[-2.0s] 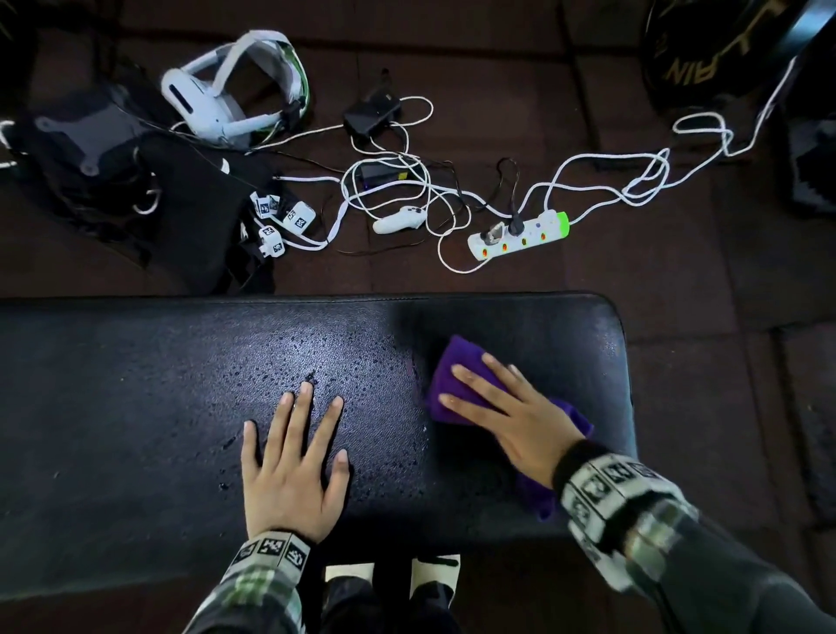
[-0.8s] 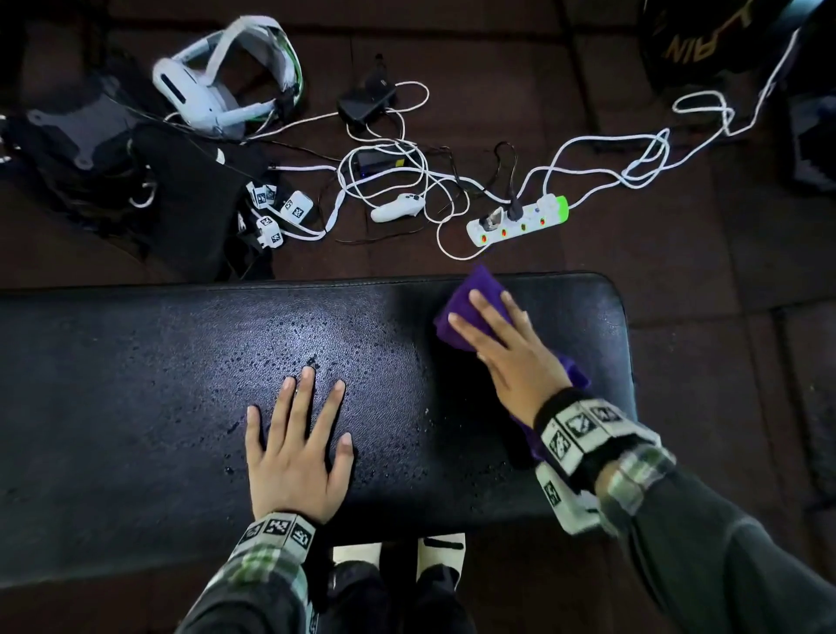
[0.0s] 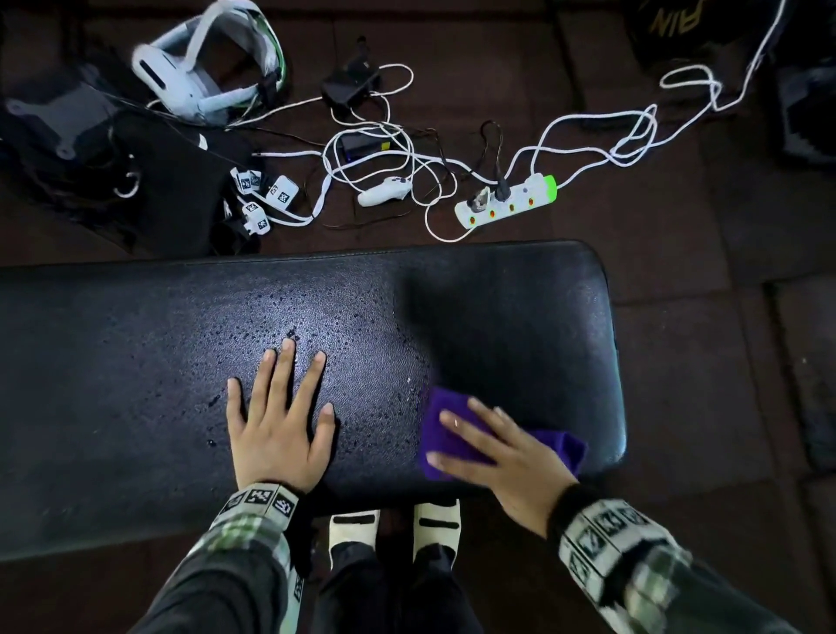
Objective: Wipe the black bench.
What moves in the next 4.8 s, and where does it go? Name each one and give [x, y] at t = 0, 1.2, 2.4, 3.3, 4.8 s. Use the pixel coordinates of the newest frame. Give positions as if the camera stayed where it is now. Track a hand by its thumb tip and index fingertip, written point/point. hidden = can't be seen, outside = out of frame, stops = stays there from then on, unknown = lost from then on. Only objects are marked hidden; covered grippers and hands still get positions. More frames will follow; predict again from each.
purple cloth: [468, 435] [487, 378] [569, 470] [602, 469] [605, 399]
right hand: [498, 475]/[433, 453] [493, 424]/[451, 378] [634, 447]/[655, 450] [621, 423]/[638, 403] [612, 346]/[628, 323]

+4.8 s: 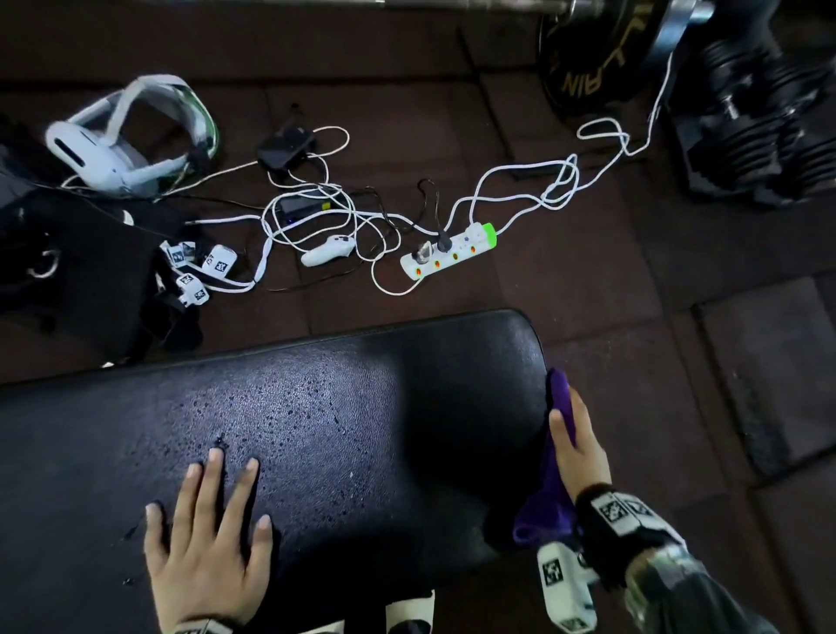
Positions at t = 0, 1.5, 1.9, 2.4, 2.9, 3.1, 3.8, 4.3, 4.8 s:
purple cloth: [551, 464] [407, 326] [465, 332] [377, 368] [301, 370] [303, 457] [316, 438] [279, 409] [329, 412]
left hand: [264, 522]/[252, 453] [262, 512]/[247, 460] [263, 518]/[250, 460] [172, 534]/[156, 482] [133, 552]/[108, 498] stops
right hand: [552, 409]/[565, 383] [360, 337]/[355, 327] [459, 328]/[452, 300] [375, 387]/[355, 348] [297, 401]/[264, 355] [341, 493]/[266, 478] [364, 468]/[277, 458] [322, 454]/[236, 429] [325, 457]/[293, 410]

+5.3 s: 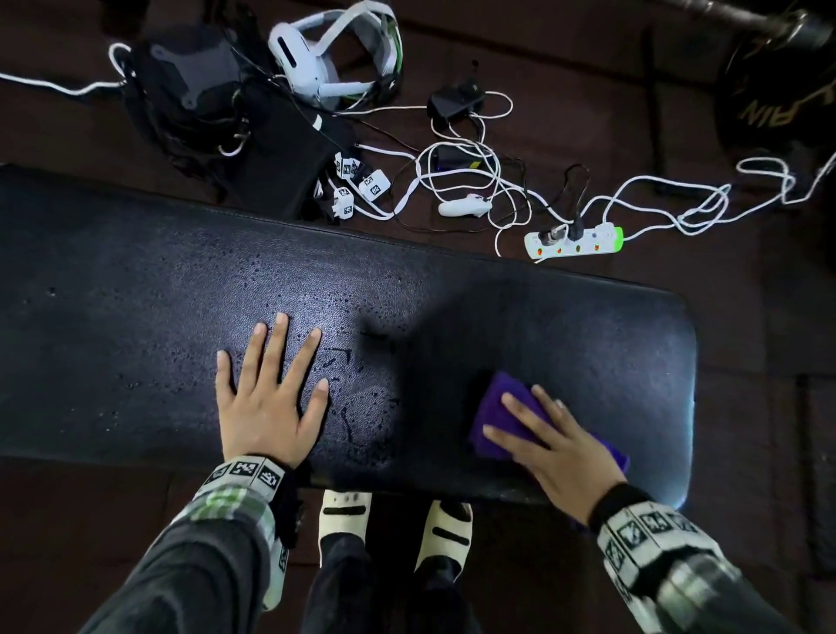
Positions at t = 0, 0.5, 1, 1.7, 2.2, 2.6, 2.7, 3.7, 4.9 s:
purple cloth: [517, 424] [483, 458] [446, 412] [370, 401] [420, 395] [426, 478] [451, 473] [396, 453] [507, 489]
left hand: [320, 380]/[311, 330] [320, 381]/[309, 332] [320, 381]/[310, 332] [240, 402]/[227, 354] [239, 402]/[227, 354] [241, 402]/[228, 352] [240, 401]/[227, 353] [240, 404]/[225, 349] [189, 386]/[216, 334]
right hand: [523, 465]/[487, 422] [504, 506]/[444, 468] [449, 453]/[407, 415] [367, 449]/[319, 408] [429, 431]/[381, 391] [454, 513]/[379, 497] [475, 515]/[405, 491] [384, 484]/[372, 439] [533, 481]/[581, 509]

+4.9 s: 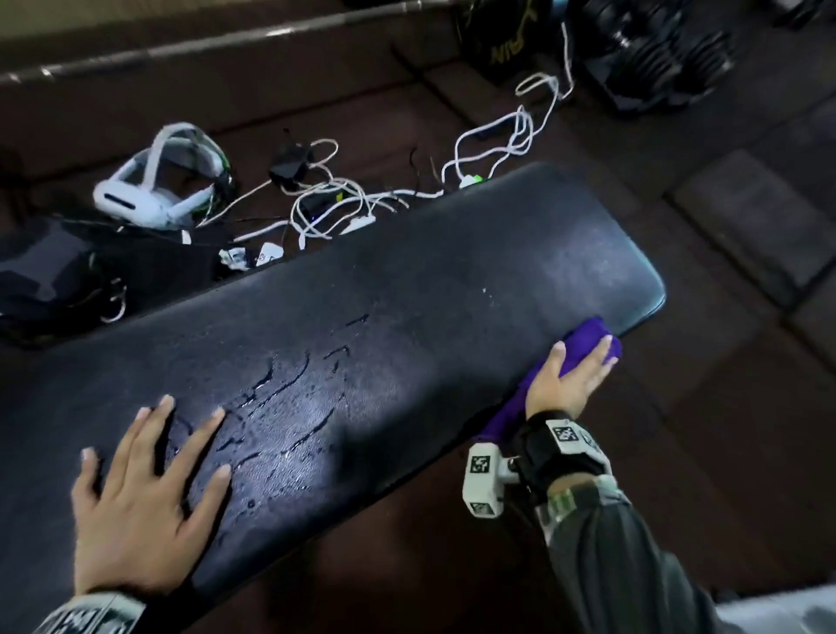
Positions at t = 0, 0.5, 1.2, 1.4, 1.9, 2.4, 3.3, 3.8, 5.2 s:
purple cloth: [549, 371] [547, 370] [545, 355] [513, 367] [501, 344] [439, 273] [391, 252] [415, 271] [375, 288]
left hand: [222, 474]/[217, 417] [222, 471]/[218, 412] [199, 504]/[204, 436] [199, 503]/[200, 438] [206, 501]/[202, 440] [198, 489]/[205, 438] [194, 483]/[208, 436] [195, 485]/[200, 437] [196, 492]/[205, 443]
right hand: [560, 345]/[607, 337] [550, 351]/[577, 325] [543, 333]/[560, 304] [498, 371]/[505, 325] [483, 339]/[483, 291] [407, 256]/[386, 213] [337, 242]/[318, 233] [377, 248]/[349, 214] [340, 273]/[293, 241]

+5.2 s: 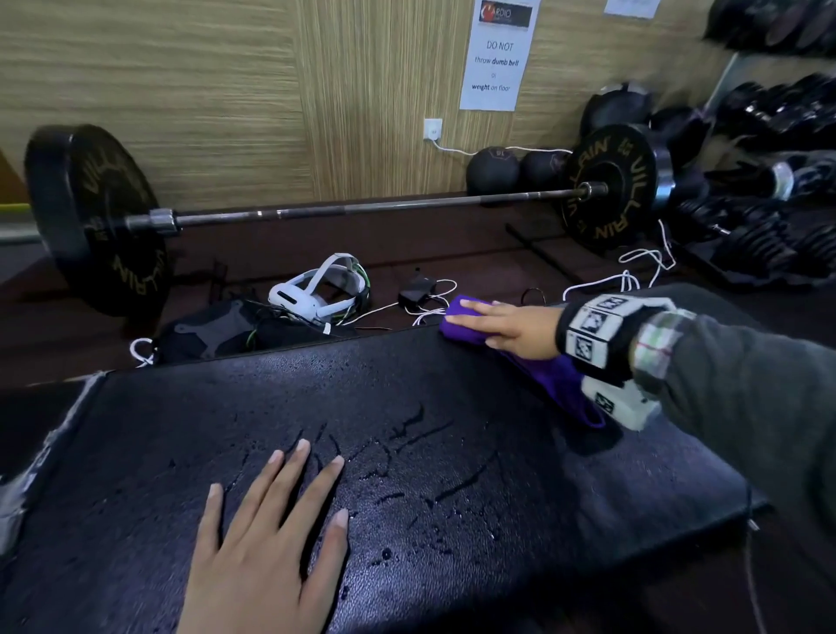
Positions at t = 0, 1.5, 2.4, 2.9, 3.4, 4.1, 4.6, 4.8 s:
purple cloth: [525, 361] [464, 416] [571, 522] [498, 495] [575, 489] [557, 488] [575, 543] [583, 545]
left hand: [340, 509]/[344, 473] [339, 526]/[336, 473] [339, 525]/[336, 472] [338, 528]/[337, 468] [339, 528]/[336, 467] [337, 529]/[334, 471] [170, 603]/[178, 515] [181, 589]/[179, 510]
right hand: [491, 342]/[454, 306] [473, 429]/[424, 396] [566, 539]/[517, 481] [473, 520]/[452, 464] [561, 492]/[540, 445] [544, 482]/[529, 441] [575, 557]/[568, 497] [564, 536]/[585, 492]

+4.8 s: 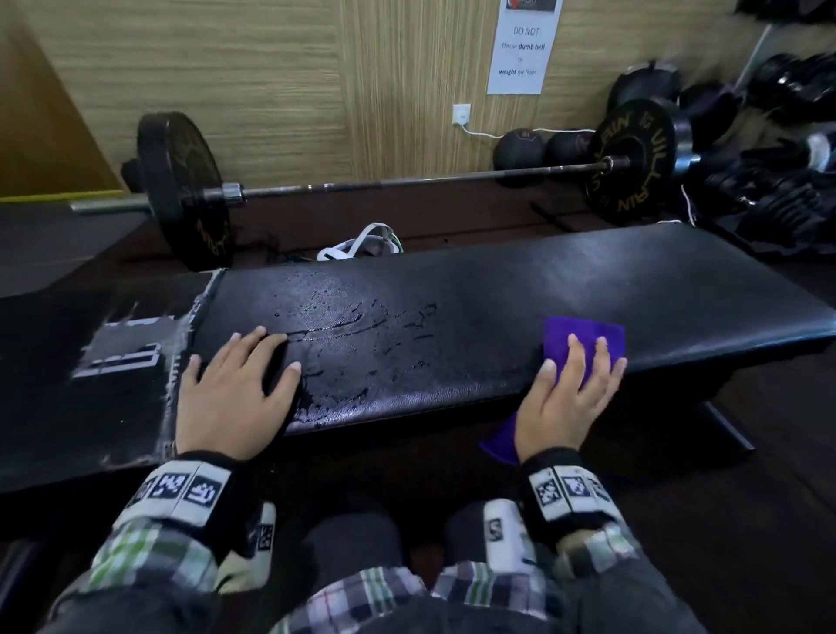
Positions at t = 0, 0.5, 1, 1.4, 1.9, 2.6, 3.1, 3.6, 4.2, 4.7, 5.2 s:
purple cloth: [564, 373] [521, 369] [406, 367] [481, 355] [476, 386] [491, 366] [418, 345] [447, 314] [445, 319] [467, 300] [411, 308]
right hand: [549, 363]/[568, 341] [503, 363]/[519, 336] [393, 385]/[378, 359] [470, 351]/[458, 329] [478, 402]/[450, 371] [478, 355]/[449, 320] [376, 324]/[342, 298] [409, 293]/[376, 266] [407, 297]/[372, 268] [436, 277]/[410, 246] [389, 296]/[346, 280]

